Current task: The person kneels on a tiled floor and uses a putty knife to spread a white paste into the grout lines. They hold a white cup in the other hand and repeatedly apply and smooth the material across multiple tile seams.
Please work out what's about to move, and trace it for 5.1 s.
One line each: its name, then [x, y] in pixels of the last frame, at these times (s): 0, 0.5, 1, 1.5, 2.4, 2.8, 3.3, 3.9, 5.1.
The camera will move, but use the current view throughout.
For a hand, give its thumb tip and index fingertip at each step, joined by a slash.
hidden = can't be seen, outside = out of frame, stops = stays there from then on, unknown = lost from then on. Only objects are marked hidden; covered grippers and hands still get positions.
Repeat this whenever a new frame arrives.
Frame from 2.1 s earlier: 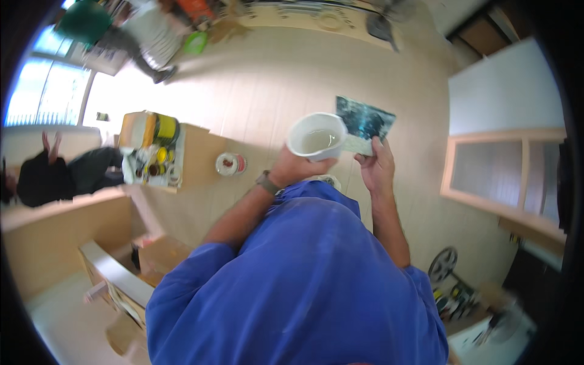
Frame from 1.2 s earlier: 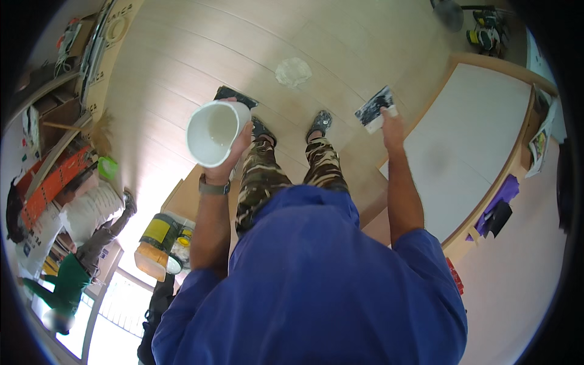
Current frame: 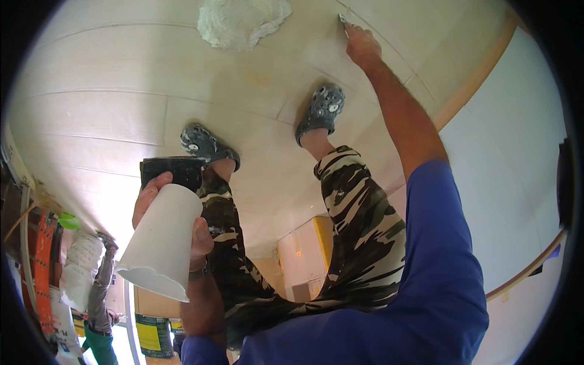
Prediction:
white plastic cup: [162, 242] [162, 233] [158, 234] [180, 243] hidden hidden hidden hidden hidden
wide putty knife: [344, 24] [342, 19] [330, 10] [321, 60] [475, 150] hidden [497, 192] hidden hidden
left hand: [196, 221]/[158, 181] [199, 212]/[149, 172] [196, 212]/[146, 175] [213, 208]/[162, 189] unknown
right hand: [351, 40]/[347, 29] [353, 35]/[349, 24] [335, 24]/[332, 14] [328, 65]/[320, 57] [486, 148]/[485, 128] unknown

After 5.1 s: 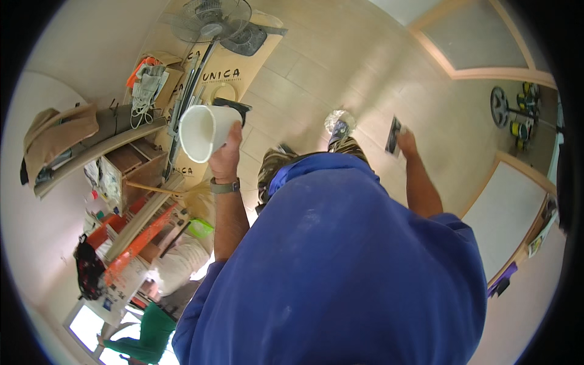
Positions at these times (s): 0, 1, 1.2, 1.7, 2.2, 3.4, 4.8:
white plastic cup: [208, 131] [155, 85] [149, 105] [148, 93] [148, 98] [205, 27] outside
wide putty knife: [394, 136] [343, 180] [351, 153] [330, 201] [340, 160] [327, 164] [283, 153]
black sandpaper pad: [234, 109] [178, 73] [168, 95] [169, 83] [168, 88] [237, 30] outside
left hand: [239, 125]/[223, 111] [175, 87]/[169, 73] [166, 106]/[160, 93] [167, 95]/[162, 82] [165, 98]/[160, 86] [223, 40]/[227, 23] outside
right hand: [396, 133]/[396, 132] [345, 177]/[351, 177] [353, 150]/[356, 150] [333, 198]/[336, 196] [342, 156]/[344, 158] [331, 160]/[331, 160] [286, 154]/[289, 156]

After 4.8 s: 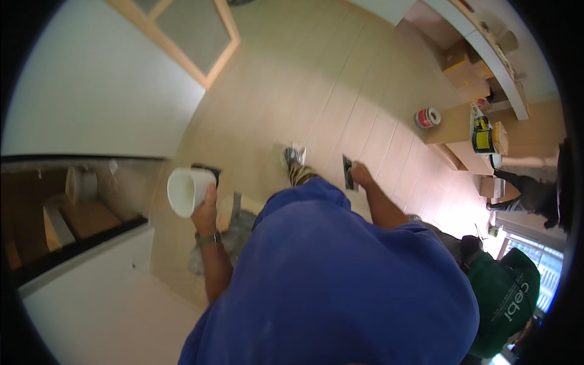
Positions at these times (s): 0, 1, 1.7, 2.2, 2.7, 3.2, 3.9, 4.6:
white plastic cup: [189, 191] [231, 179] [236, 166] [230, 181] [220, 181] [222, 185] [238, 181] [244, 176]
wide putty knife: [350, 172] [267, 123] [267, 128] [270, 112] [242, 157] [233, 138] [241, 148] [240, 143]
black sandpaper pad: [207, 172] [245, 161] [236, 157] [229, 155] [239, 158] [242, 144] [265, 134] [234, 171]
left hand: [213, 185]/[200, 178] [254, 185]/[240, 165] [259, 174]/[246, 156] [248, 188]/[231, 166] [246, 185]/[228, 158] [247, 190]/[209, 158] [257, 191]/[235, 168] [260, 189]/[236, 167]
right hand: [351, 169]/[352, 167] [285, 121]/[280, 116] [283, 127]/[274, 122] [282, 109]/[277, 88] [249, 165]/[245, 156] [254, 146]/[252, 141] [273, 133]/[267, 130] [244, 168]/[233, 162]

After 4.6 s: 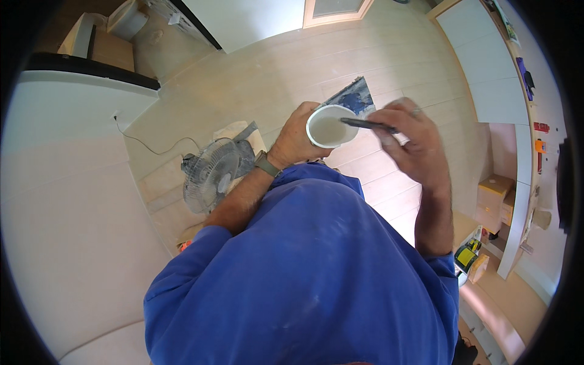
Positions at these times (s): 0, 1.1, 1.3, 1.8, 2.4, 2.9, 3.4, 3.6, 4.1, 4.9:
white plastic cup: [331, 127] [337, 127] [339, 129] [347, 144] [272, 109] [208, 148] [210, 145] [225, 133] [220, 133] [220, 129]
wide putty knife: [354, 100] [351, 97] [352, 96] [354, 98] [271, 76] [207, 114] [211, 113] [228, 102] stops
black sandpaper pad: [367, 124] [333, 136] [335, 141] [385, 138] [372, 85] [365, 117] [376, 110] [371, 106] [364, 112] [383, 131]
left hand: [333, 149]/[331, 114] [343, 145]/[339, 119] [348, 145]/[342, 117] [358, 153]/[336, 121] [288, 107]/[269, 97] [219, 142]/[210, 139] [223, 140]/[212, 140] [238, 126]/[224, 124] [233, 127]/[219, 124] [232, 123]/[220, 120]
right hand: [376, 130]/[375, 118] [344, 140]/[341, 140] [351, 144]/[344, 140] [399, 134]/[385, 123] [376, 82]/[373, 79] [365, 121]/[365, 116] [367, 115]/[373, 109] [365, 117]/[366, 106] [366, 122]/[364, 111] [373, 138]/[379, 128]

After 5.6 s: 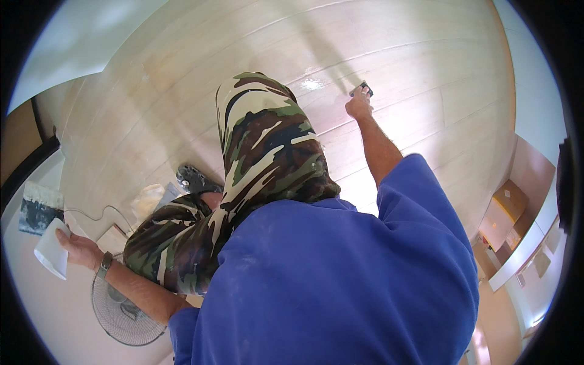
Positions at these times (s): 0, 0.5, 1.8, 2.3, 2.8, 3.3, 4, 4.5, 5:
white plastic cup: [53, 248] [57, 252] [54, 250] [59, 258] [60, 258] [63, 262] [66, 264] [70, 268] [74, 279]
wide putty knife: [41, 209] [43, 214] [41, 210] [45, 220] [46, 218] [50, 225] [47, 222] [52, 226] [64, 245]
black sandpaper pad: [362, 90] [344, 91] [355, 84] [298, 59] [311, 49] [323, 57] [286, 70] [241, 64] [213, 68]
left hand: [58, 230]/[53, 230] [62, 233]/[56, 233] [59, 232]/[55, 231] [66, 238]/[60, 238] [66, 241]/[60, 242] [69, 246]/[64, 248] [70, 246]/[64, 247] [75, 250]/[68, 252] [82, 267]/[75, 262]
right hand: [351, 103]/[359, 88] [334, 109]/[341, 89] [342, 99]/[350, 83] [296, 77]/[295, 59] [302, 68]/[307, 50] [311, 70]/[319, 55] [285, 91]/[281, 74] [244, 82]/[239, 69] unknown

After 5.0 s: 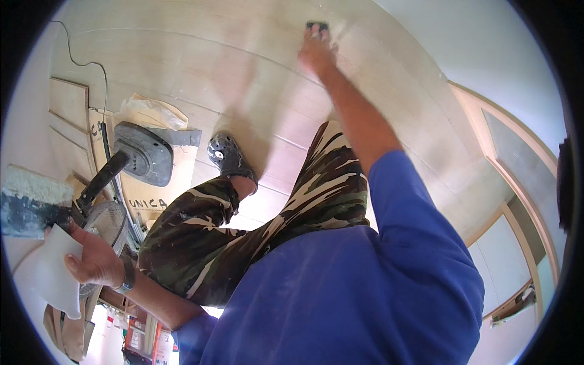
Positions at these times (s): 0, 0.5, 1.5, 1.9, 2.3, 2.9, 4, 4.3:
white plastic cup: [53, 271] [52, 274] [54, 283] [60, 292] [56, 282] [60, 290] [60, 287] [56, 274]
wide putty knife: [35, 203] [35, 208] [40, 222] [42, 231] [41, 214] [44, 224] [38, 224] [35, 209]
black sandpaper pad: [332, 60] [305, 39] [313, 33] [305, 42] [308, 26] [318, 31] outside [372, 9]
left hand: [67, 254]/[49, 232] [64, 252]/[50, 237] [65, 266]/[50, 245] [69, 281]/[49, 253] [66, 266]/[49, 241] [71, 275]/[51, 248] [70, 274]/[50, 249] [64, 259]/[47, 233]

